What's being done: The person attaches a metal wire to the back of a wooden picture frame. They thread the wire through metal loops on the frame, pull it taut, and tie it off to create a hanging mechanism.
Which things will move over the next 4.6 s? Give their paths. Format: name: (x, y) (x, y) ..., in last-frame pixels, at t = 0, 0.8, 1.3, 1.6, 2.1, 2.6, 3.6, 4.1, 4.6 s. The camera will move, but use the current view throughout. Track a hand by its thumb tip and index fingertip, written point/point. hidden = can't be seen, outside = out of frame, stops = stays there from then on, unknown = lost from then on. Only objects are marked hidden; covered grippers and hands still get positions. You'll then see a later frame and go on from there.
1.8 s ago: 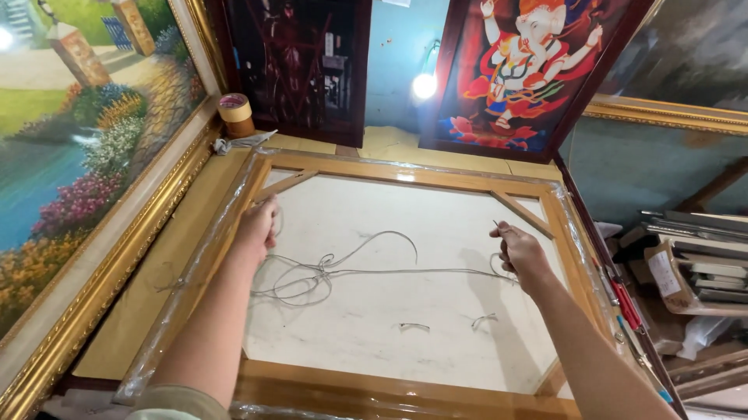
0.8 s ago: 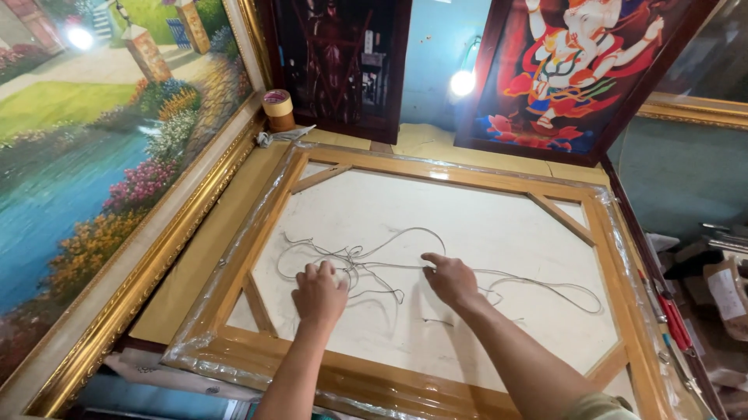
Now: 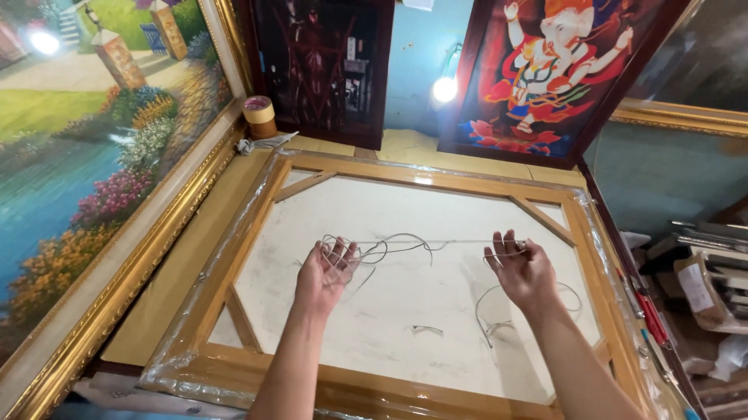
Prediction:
thin gray hanging wire: (423, 243) (441, 237) (449, 230) (446, 232) (392, 242) (414, 230) (461, 228) (414, 247) (445, 264)
left hand: (320, 242)/(327, 250) (291, 211)/(301, 222) (263, 226)/(271, 239) (276, 221)/(287, 234) (350, 156)/(357, 180) (260, 208)/(261, 222) (311, 177)/(316, 182) (380, 222)/(384, 228) (306, 245)/(307, 251)
right hand: (521, 241)/(520, 244) (578, 247)/(578, 262) outside/(735, 205) (700, 167)/(680, 176) (392, 271)/(406, 225) (540, 227)/(541, 231) (635, 247)/(643, 253) (423, 248)/(415, 258) (570, 263)/(570, 277)

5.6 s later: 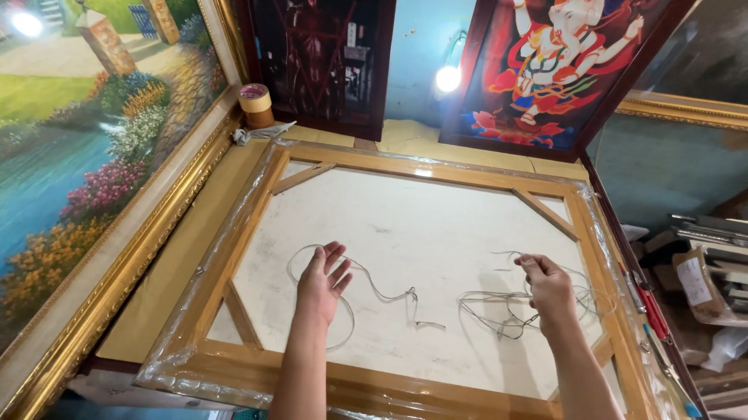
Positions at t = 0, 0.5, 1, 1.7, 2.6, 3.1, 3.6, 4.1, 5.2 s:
thin gray hanging wire: (473, 303) (442, 303) (455, 297) (422, 309) (532, 299) (438, 318) (354, 345) (265, 291) (235, 261)
left hand: (318, 248)/(335, 245) (431, 292)/(437, 304) (430, 313)/(435, 319) (287, 325)/(302, 322) (468, 270)/(472, 268) (360, 258)/(359, 254) (277, 273)/(275, 267) (210, 271)/(207, 267) (200, 278)/(204, 285)
right hand: (526, 261)/(517, 263) (433, 317)/(427, 333) (454, 284)/(450, 293) (354, 301)/(360, 313) (484, 267)/(474, 258) (408, 273)/(402, 285) (282, 279)/(282, 275) (224, 268)/(228, 267) (219, 263)/(228, 264)

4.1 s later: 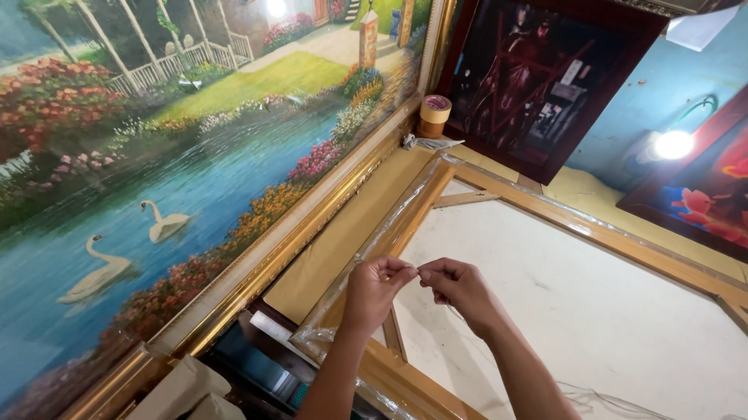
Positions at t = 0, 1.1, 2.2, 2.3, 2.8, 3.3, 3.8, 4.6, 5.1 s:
thin gray hanging wire: (458, 313) (394, 259) (446, 306) (446, 305) (445, 304) (450, 304) (413, 280) (573, 352) (620, 387)
left hand: (415, 274)/(412, 269) (356, 262)/(356, 269) (359, 263)/(358, 261) (359, 265)/(357, 263) (358, 266)/(356, 261) (355, 259)/(357, 258) (396, 259)/(405, 267) outside outside
right hand: (422, 274)/(420, 272) (386, 258)/(389, 260) (362, 269)/(370, 271) (363, 270)/(370, 271) (363, 266)/(369, 269) (362, 265)/(366, 265) (428, 289)/(431, 286) (728, 416)/outside outside

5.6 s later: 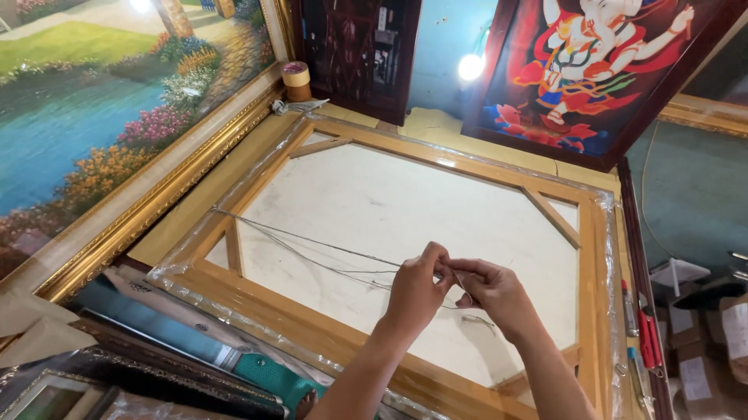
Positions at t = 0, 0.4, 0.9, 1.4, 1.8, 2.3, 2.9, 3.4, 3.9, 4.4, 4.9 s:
thin gray hanging wire: (351, 254) (376, 231) (377, 227) (388, 228) (357, 222) (410, 229) (337, 219) (322, 230) (336, 255) (392, 237) (375, 252)
left hand: (451, 279)/(447, 264) (467, 245)/(487, 266) (387, 224)/(404, 225) (332, 201)/(339, 196) (374, 216)/(389, 206) (358, 214)/(366, 208) (343, 213)/(358, 197) (205, 212)/(230, 219) (409, 200)/(385, 231) (324, 242)/(326, 247) (511, 221)/(515, 208)
right hand: (458, 278)/(449, 261) (526, 247)/(523, 235) (515, 246)/(519, 233) (462, 247)/(461, 250) (373, 235)/(386, 232) (564, 254)/(574, 267) (369, 220)/(371, 229) (396, 216)/(402, 227) (413, 212)/(419, 233) (620, 210)/(610, 231) (539, 223)/(527, 236)

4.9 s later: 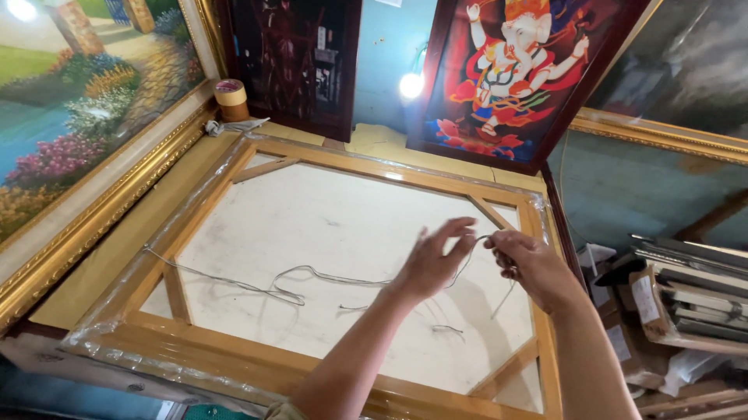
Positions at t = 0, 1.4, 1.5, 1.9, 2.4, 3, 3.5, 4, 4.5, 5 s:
thin gray hanging wire: (345, 280) (375, 283) (373, 283) (366, 283) (352, 281) (352, 284) (345, 282) (343, 286) (356, 288) (370, 285)
red utility knife: hidden (585, 310) (585, 313) (582, 282) (528, 289) (522, 291) (522, 287) (494, 282) (633, 299) (590, 311)
left hand: (476, 237)/(475, 222) (522, 285)/(523, 300) (515, 286)/(520, 300) (492, 263)/(496, 268) (491, 265)/(492, 270) (495, 259)/(496, 270) (494, 274)/(493, 270) (469, 279)/(469, 274) (464, 296)/(456, 288) (499, 303)/(495, 298)
right hand: (498, 235)/(487, 248) (580, 325)/(588, 317) (579, 325)/(588, 319) (581, 298)/(574, 291) (524, 301)/(530, 295) (515, 299)/(518, 298) (516, 295)/(525, 295) (483, 285)/(494, 290) (630, 301)/(630, 317) (582, 321)/(587, 314)

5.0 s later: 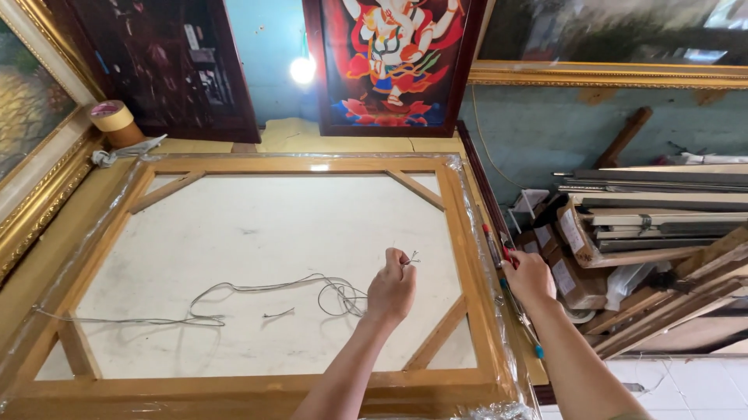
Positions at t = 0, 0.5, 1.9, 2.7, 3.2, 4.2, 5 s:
thin gray hanging wire: (275, 286) (270, 286) (247, 290) (156, 323) (102, 336) (159, 309) (147, 310)
left hand: (408, 271)/(406, 266) (390, 256)/(396, 256) (357, 279)/(359, 298) (202, 252)/(225, 244) (22, 287)/(46, 282) (25, 307)/(32, 305) (2, 315)/outside
right hand: (505, 265)/(510, 257) (474, 245)/(475, 240) (390, 233)/(383, 233) (208, 262)/(210, 242) (42, 296)/(60, 295) (40, 303)/(54, 298) (40, 309)/(51, 306)

